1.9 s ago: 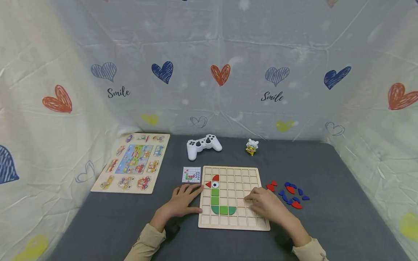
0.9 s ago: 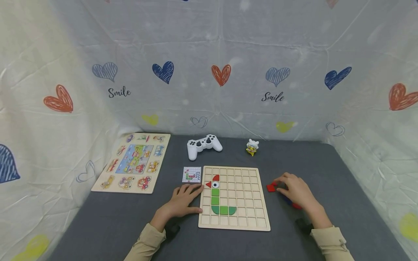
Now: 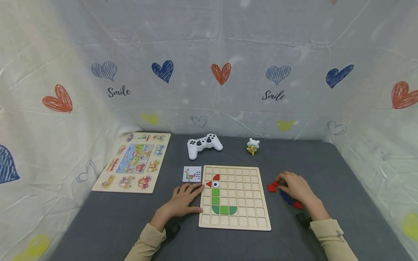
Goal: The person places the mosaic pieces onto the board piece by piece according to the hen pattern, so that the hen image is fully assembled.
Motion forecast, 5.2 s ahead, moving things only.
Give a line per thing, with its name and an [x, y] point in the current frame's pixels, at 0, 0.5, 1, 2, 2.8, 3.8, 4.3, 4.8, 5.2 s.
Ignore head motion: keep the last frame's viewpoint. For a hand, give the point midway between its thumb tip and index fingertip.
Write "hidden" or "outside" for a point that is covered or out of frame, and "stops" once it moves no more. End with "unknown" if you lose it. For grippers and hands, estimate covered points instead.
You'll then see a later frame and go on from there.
red triangle mosaic piece: [276, 183] [275, 184] [262, 190] [236, 204] [226, 216] [224, 222] stops
right hand: [276, 186] [275, 186] [262, 191] [236, 206] [226, 217] [224, 224] [226, 220] [233, 217] [243, 211]

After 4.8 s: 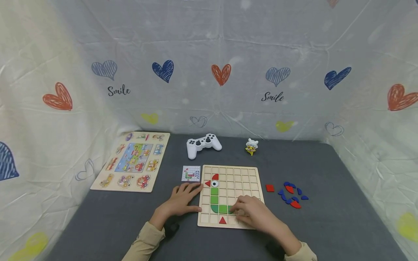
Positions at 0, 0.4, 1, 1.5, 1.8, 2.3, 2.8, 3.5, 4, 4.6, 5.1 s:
red quarter-circle mosaic piece: [290, 189] [290, 189] [290, 189] [290, 189] [290, 189] [290, 189] [289, 190] [273, 189] [258, 192] [246, 196] [236, 197]
right hand: [232, 216] [242, 211] [261, 199] [282, 193] [288, 192] [289, 193] [289, 193] [272, 191] [257, 195] [245, 198] [235, 200]

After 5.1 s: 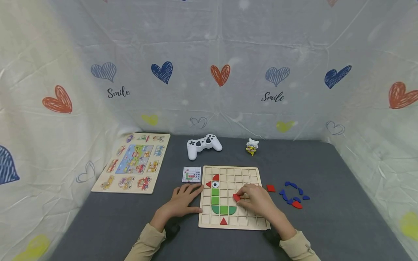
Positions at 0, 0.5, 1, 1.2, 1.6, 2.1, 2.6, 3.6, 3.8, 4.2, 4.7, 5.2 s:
red quarter-circle mosaic piece: [236, 198] [229, 199] [225, 200] stops
red square mosaic piece: [270, 188] [270, 188] [270, 188] [270, 188] [270, 188] [270, 188] [270, 188] [270, 188] [270, 188] [271, 189] [268, 190] [257, 191]
right hand: [236, 200] [228, 202] [224, 202] [223, 202] [223, 202] [226, 201] [240, 199] [269, 190] [271, 190] [271, 190] [268, 191] [257, 193]

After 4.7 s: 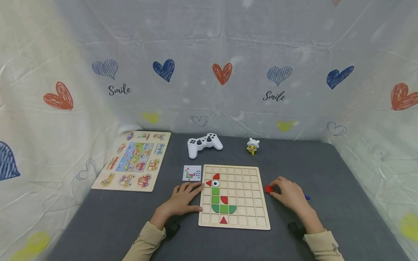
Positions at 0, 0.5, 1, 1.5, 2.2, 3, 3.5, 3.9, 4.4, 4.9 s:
red square mosaic piece: [268, 189] [257, 190] [246, 195] [237, 198] [233, 200] stops
right hand: [269, 191] [258, 192] [245, 197] [237, 200] [232, 202] [235, 201] [247, 200] [259, 200] [277, 202] [292, 207]

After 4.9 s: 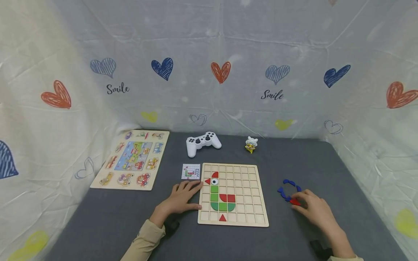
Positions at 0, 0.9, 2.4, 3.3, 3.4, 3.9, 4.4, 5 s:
red quarter-circle mosaic piece: [295, 202] [296, 207] [261, 199] [243, 198] [242, 198] stops
right hand: [290, 204] [292, 210] [256, 200] [239, 199] [238, 198] [235, 198] [240, 198] [255, 195]

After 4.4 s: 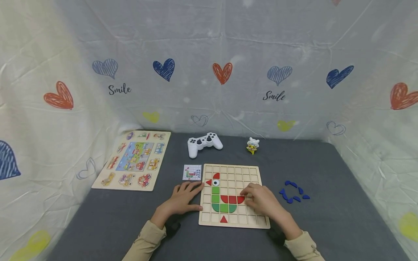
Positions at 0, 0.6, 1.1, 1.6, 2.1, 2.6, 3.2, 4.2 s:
blue leaf-shaped mosaic piece: [282, 191] [282, 191] [282, 191] [282, 191] [283, 190] [277, 190] [263, 188] [250, 188]
right hand: [242, 199] [256, 196] [270, 194] [278, 192] [278, 193] [272, 192] [257, 190] [244, 191]

